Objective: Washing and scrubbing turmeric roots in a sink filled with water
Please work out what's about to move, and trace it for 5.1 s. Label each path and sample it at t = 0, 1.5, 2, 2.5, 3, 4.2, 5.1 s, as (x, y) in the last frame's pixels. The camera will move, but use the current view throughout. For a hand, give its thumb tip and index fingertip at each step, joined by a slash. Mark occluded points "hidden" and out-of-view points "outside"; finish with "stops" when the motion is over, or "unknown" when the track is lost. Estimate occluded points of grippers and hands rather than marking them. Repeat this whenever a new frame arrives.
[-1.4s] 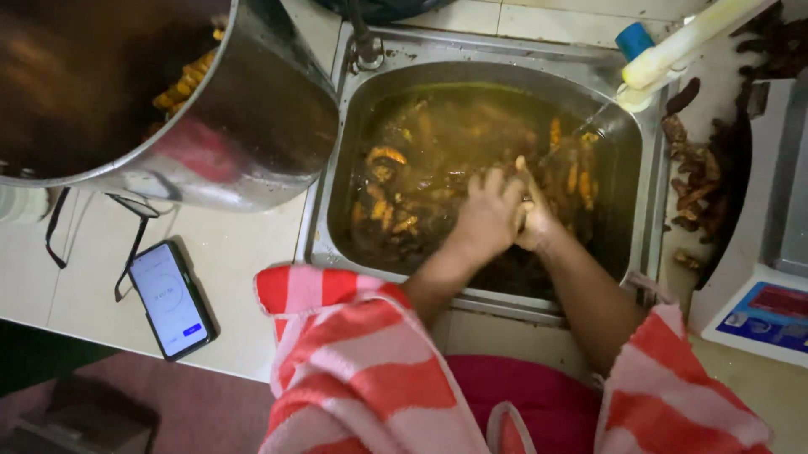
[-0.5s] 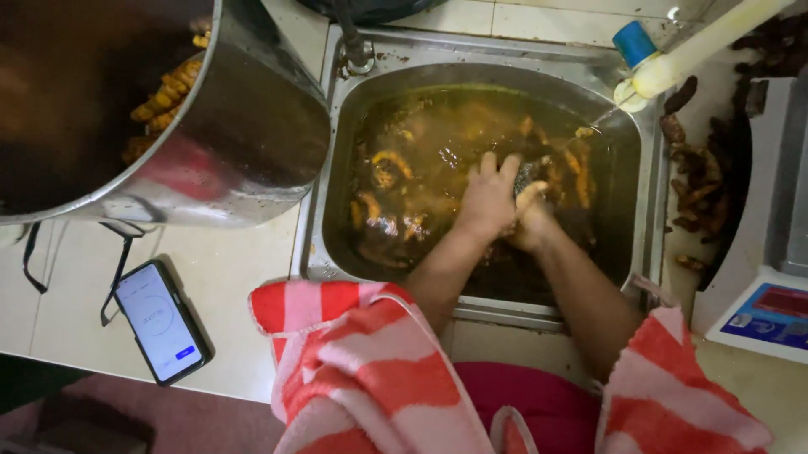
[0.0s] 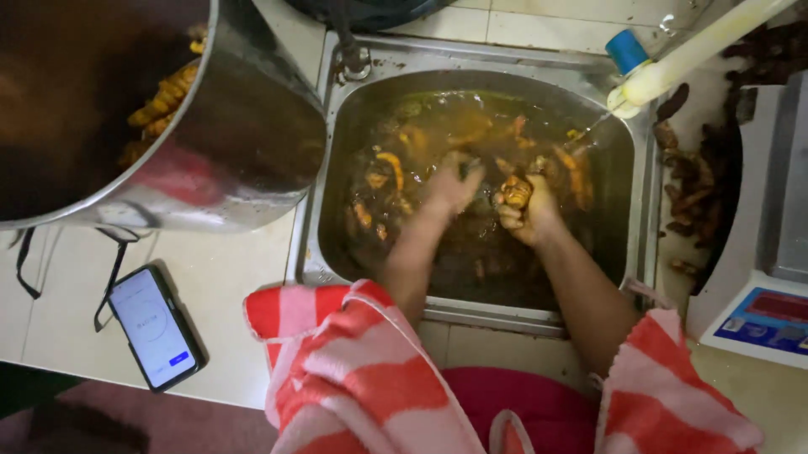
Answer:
steel wool scrubber: (465, 169) (526, 195) (518, 189) (524, 190) (531, 192) (472, 214) (494, 181)
knobby turmeric root: (515, 193) (537, 225) (535, 214) (533, 204) hidden (482, 201) (508, 203)
left hand: (491, 170)/(469, 165) (537, 205)/(527, 173) (531, 195)/(514, 176) (487, 166)/(472, 164) (545, 197)/(527, 188) (483, 168)/(487, 182) (504, 177)/(496, 176)
right hand: (525, 172)/(505, 184) (528, 184)/(528, 191) (522, 177)/(509, 188) (530, 172)/(520, 190) (514, 177)/(508, 188) (477, 190)/(492, 187) (498, 189)/(502, 199)

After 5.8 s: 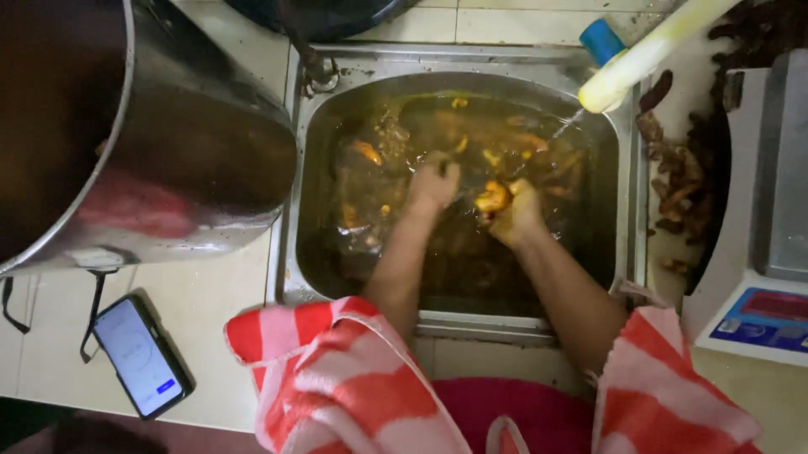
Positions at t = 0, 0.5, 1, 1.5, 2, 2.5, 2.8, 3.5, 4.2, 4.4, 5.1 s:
steel wool scrubber: (442, 168) hidden hidden hidden (466, 165) (464, 170) (462, 174) (503, 183) (459, 162) (433, 165) hidden
knobby turmeric root: (492, 199) (496, 196) (500, 194) (505, 197) (503, 180) (500, 205) (477, 193) (506, 203) (489, 196) (497, 188) (506, 171)
left hand: (462, 163)/(452, 162) (510, 167)/(499, 161) (498, 154)/(488, 158) (503, 165)/(492, 167) (482, 173)/(469, 159) (496, 193)/(487, 186) (464, 141)/(449, 165) (515, 185)/(495, 169) (472, 158)/(456, 157) (457, 180)/(428, 158) (526, 179)/(508, 166)
right hand: (509, 177)/(495, 183) (504, 178)/(491, 186) (510, 172)/(497, 181) (505, 177)/(501, 187) (503, 164)/(496, 181) (502, 185)/(495, 208) (493, 161)/(486, 177) (497, 172)/(505, 198) (488, 167)/(484, 178) (510, 150)/(482, 182) (498, 161)/(495, 168)

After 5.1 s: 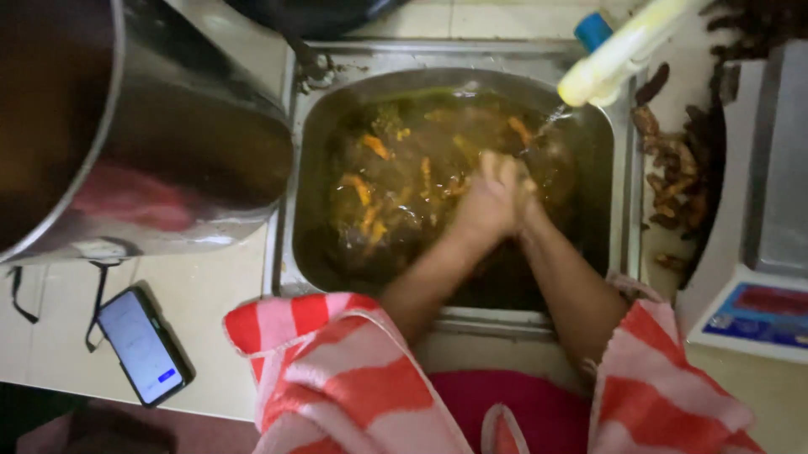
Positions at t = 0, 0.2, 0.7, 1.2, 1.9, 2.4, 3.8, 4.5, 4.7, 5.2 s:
steel wool scrubber: hidden hidden hidden hidden (519, 171) (427, 167) hidden (481, 194) (488, 203) (475, 191)
knobby turmeric root: (506, 174) (508, 170) (517, 173) (517, 182) (517, 196) (515, 180) (515, 190) (511, 198) (517, 194) (529, 208)
left hand: (525, 182)/(507, 169) (511, 160)/(492, 152) (519, 155)/(505, 159) (524, 160)/(509, 153) (515, 180)/(502, 162) (454, 214)/(458, 195) (443, 176)/(439, 142) (484, 207)/(485, 193) (494, 222)/(488, 191) (531, 216)/(518, 186)
right hand: (499, 164)/(495, 171) (506, 163)/(503, 172) (503, 148)/(503, 153) (510, 148)/(499, 153) (516, 142)/(503, 161) (519, 152)/(509, 161) (501, 193)/(506, 181) (516, 202)/(511, 177) (524, 194)/(518, 176) (518, 174)/(506, 183)

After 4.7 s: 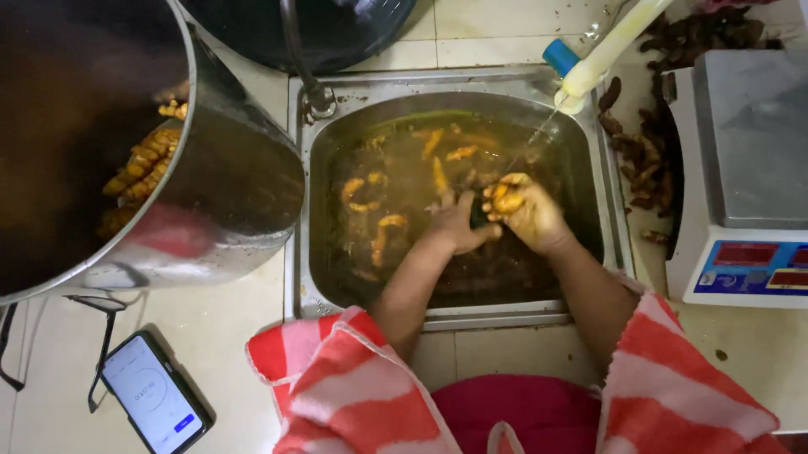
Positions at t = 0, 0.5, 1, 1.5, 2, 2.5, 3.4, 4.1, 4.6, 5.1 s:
steel wool scrubber: (478, 212) (466, 202) (454, 192) (448, 186) (442, 181) (454, 183) (477, 188) (459, 184) (451, 200) (477, 207)
knobby turmeric root: (505, 199) (514, 214) (511, 199) (501, 200) (509, 197) (491, 195) (489, 198) (482, 202) (482, 206) (489, 213)
left hand: (488, 227)/(476, 201) (523, 214)/(507, 190) (461, 165)/(443, 169) (500, 181)/(488, 178) (460, 182)/(436, 171) (457, 217)/(453, 214) (479, 181)/(469, 178) (473, 188)/(457, 173) (471, 197)/(460, 180) (484, 198)/(494, 181)
right hand: (512, 198)/(503, 183) (500, 184)/(490, 194) (521, 175)/(509, 187) (502, 172)/(491, 188) (531, 172)/(504, 182) (487, 180)/(487, 181) (491, 187)/(491, 188) (486, 190)/(473, 199) (489, 181)/(471, 184) (470, 195)/(470, 188)

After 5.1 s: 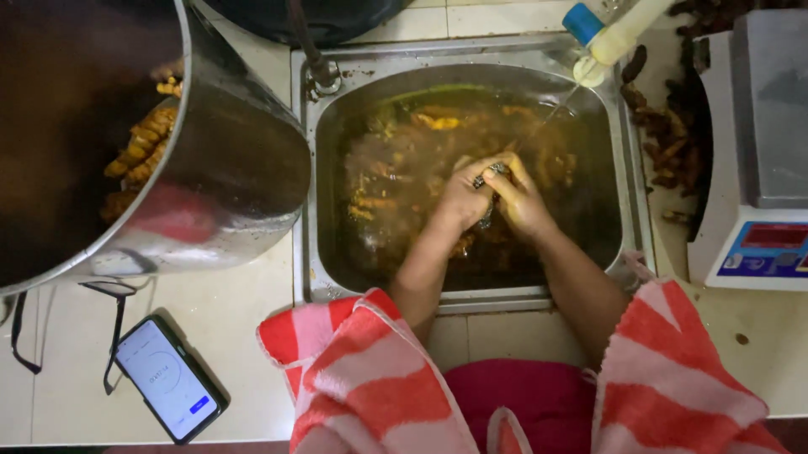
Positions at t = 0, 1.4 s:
steel wool scrubber: (487, 187) (482, 205)
left hand: (494, 177)/(505, 159) (490, 185)/(494, 176)
right hand: (480, 175)/(480, 167) (481, 173)/(488, 182)

